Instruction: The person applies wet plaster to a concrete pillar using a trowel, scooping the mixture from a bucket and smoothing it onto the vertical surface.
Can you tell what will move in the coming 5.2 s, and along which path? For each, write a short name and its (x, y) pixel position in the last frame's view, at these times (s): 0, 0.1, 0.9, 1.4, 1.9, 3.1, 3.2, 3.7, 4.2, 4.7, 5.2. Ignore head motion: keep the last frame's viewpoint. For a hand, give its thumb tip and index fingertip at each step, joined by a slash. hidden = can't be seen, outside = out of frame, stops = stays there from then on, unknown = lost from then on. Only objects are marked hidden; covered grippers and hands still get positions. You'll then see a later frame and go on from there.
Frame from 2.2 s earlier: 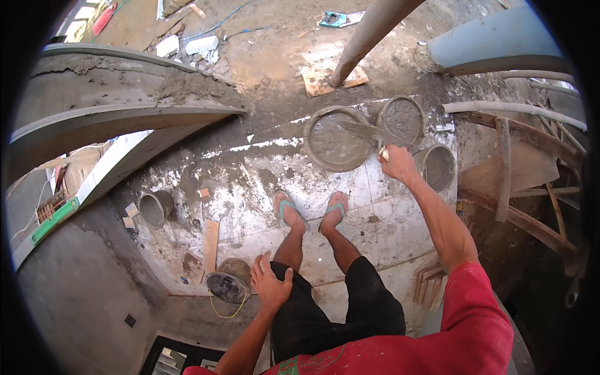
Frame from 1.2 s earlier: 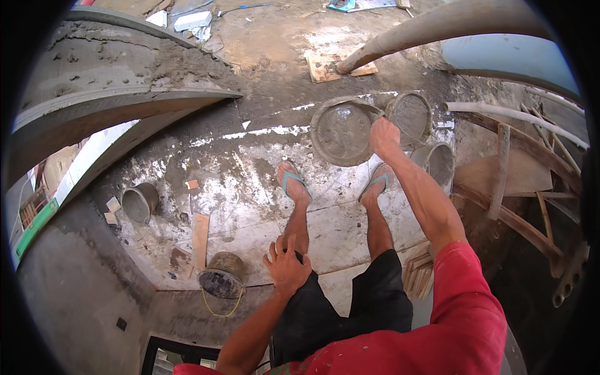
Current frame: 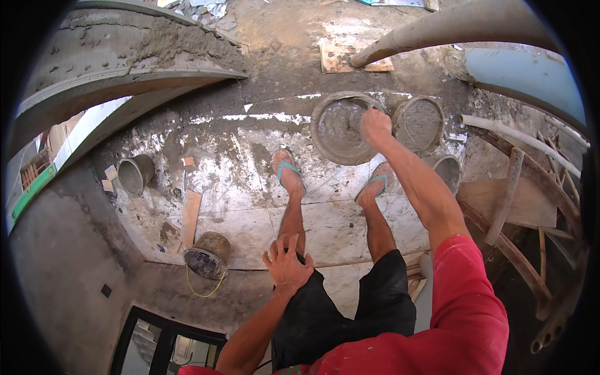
pointed metal trowel with pale handle: (358, 109) (343, 116) (366, 138) (337, 143) (334, 75) (348, 138) (340, 141) (337, 146) (358, 91) (192, 203) (356, 135)
left hand: (305, 258)/(294, 236) (305, 257)/(294, 236) (302, 258)/(290, 238) (301, 257)/(290, 237) (300, 253)/(287, 232) (319, 267)/(307, 249) (317, 268)/(306, 249) (312, 266)/(302, 247) (311, 265)/(298, 247) (315, 270)/(302, 253) (319, 268)/(308, 250)
right hand: (365, 128)/(367, 127) (357, 135)/(359, 131) (372, 166)/(377, 165) (334, 167)/(338, 172) (327, 120)/(321, 114) (352, 155)/(358, 154) (346, 156)/(351, 158) (344, 169)/(348, 173) (321, 119)/(325, 109) (214, 226)/(212, 216) (359, 157)/(366, 157)

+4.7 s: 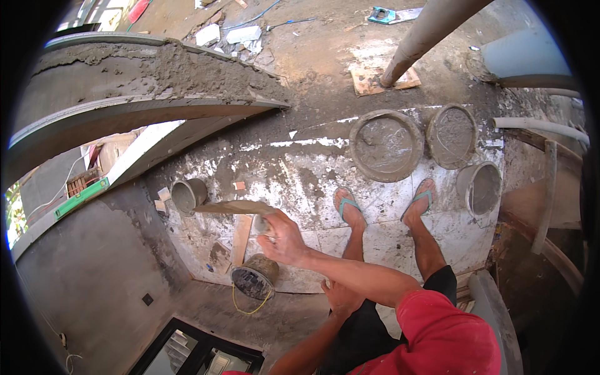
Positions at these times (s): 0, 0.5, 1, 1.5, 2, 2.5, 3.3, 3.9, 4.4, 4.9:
pointed metal trowel with pale handle: (244, 208) (400, 151) (383, 166) (359, 103) (324, 190) (381, 158) (359, 91) (380, 175) (380, 159) (381, 130)
left hand: (361, 287)/(349, 269) (365, 283)/(355, 265) (361, 282)/(351, 264) (357, 281)/(348, 263) (356, 281)/(349, 263) (358, 279)/(350, 263) (356, 280)/(350, 265) (358, 279)/(351, 264) (355, 279)/(349, 264) (352, 275)/(345, 259)
right hand: (263, 230)/(261, 222) (404, 172)/(411, 172) (391, 188)/(395, 191) (337, 123)/(344, 115) (326, 223)/(328, 216) (392, 174)/(398, 176) (344, 117)/(349, 111) (377, 202)/(383, 195) (386, 183)/(389, 185) (377, 153)/(377, 157)

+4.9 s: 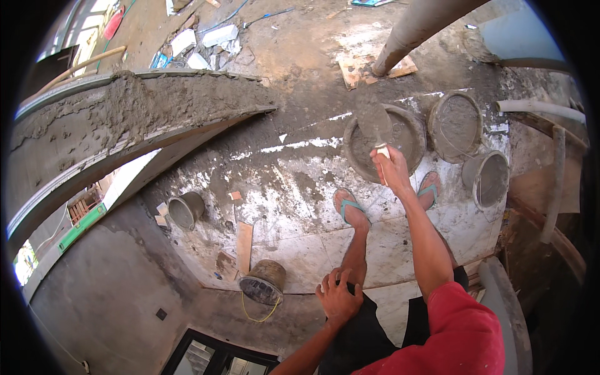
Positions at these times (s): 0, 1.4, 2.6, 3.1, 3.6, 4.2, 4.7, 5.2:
pointed metal trowel with pale handle: (376, 129) (382, 159) (397, 146) (404, 159) (349, 127) (329, 75) (345, 191) (419, 137)
left hand: (356, 286)/(348, 270) (355, 288)/(347, 273) (356, 289)/(348, 274) (358, 287)/(350, 271) (355, 284)/(346, 268) (337, 275)/(326, 261) (356, 285)/(345, 270) (364, 289)/(355, 276)
right hand: (373, 156)/(374, 160) (389, 181)/(393, 184) (407, 165)/(409, 169) (410, 185)/(413, 186) (359, 156)/(361, 160) (311, 100)/(317, 97) (352, 232)/(355, 219) (424, 166)/(430, 160)

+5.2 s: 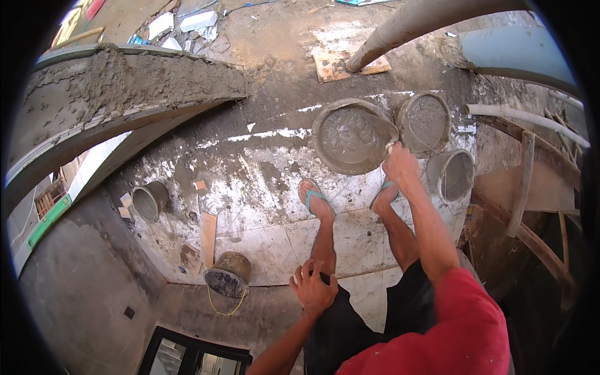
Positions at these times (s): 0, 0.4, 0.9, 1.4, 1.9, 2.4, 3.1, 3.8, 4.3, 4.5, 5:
pointed metal trowel with pale handle: (387, 131) (378, 151) (332, 152) (248, 89) (244, 85) (238, 92) (241, 87) (241, 86) (241, 99) (238, 110) (243, 92)
left hand: (332, 278)/(322, 264) (332, 278)/(322, 264) (345, 268)/(340, 246) (375, 249)/(380, 233) (379, 261)/(385, 245) (383, 266)/(391, 249) (388, 268)/(397, 249) unknown
right hand: (390, 159)/(396, 154) (380, 177)/(387, 172) (344, 169)/(351, 168) (259, 89)/(261, 101) (252, 85)/(257, 98) (246, 95)/(253, 105) (255, 87)/(258, 101) (247, 90)/(245, 95) (248, 102)/(247, 108) (250, 112)/(251, 124) (256, 96)/(255, 106)

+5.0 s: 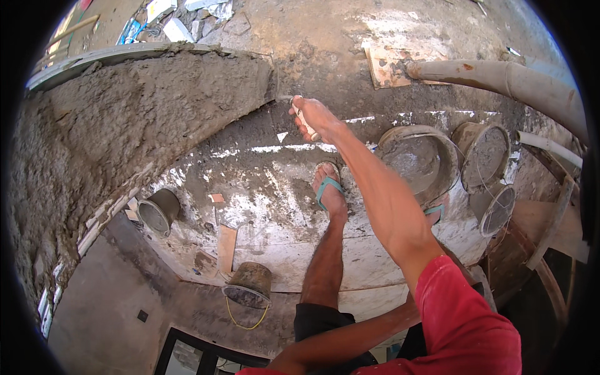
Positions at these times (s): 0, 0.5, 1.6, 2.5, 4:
pointed metal trowel with pale handle: (277, 94) (347, 131) (443, 173) (420, 195) (456, 158)
left hand: (421, 316)/(434, 291) (415, 305)/(424, 280) (375, 320)/(361, 305) (369, 317)/(358, 300) (393, 318)/(379, 304)
right hand: (297, 101)/(294, 114) (364, 170)/(365, 165) (445, 209)/(452, 197) (424, 217)/(426, 220) (451, 189)/(454, 180)

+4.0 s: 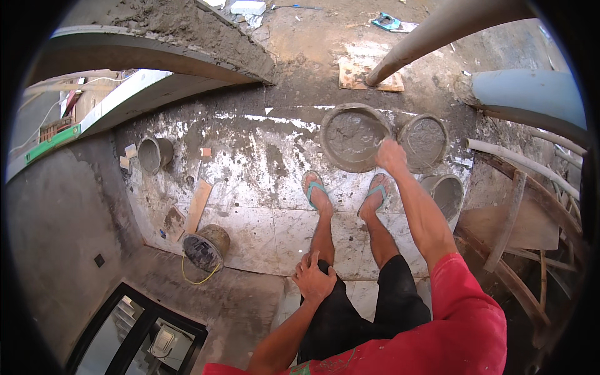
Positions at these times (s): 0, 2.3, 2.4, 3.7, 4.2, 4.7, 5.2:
pointed metal trowel with pale handle: (384, 130) (299, 187) (317, 181) (535, 227) (505, 226) (491, 240) (439, 223)
left hand: (329, 270)/(316, 251) (319, 275)/(289, 256) (318, 275)/(289, 255) (321, 269)/(299, 251) (319, 267)/(303, 249) (323, 270)/(306, 252) (325, 270)/(305, 254)
right hand: (380, 153)/(385, 150) (284, 227)/(292, 213) (305, 225)/(315, 213) (521, 233)/(522, 233) (491, 239)/(493, 240) (474, 247)/(474, 249) (432, 244)/(435, 240)

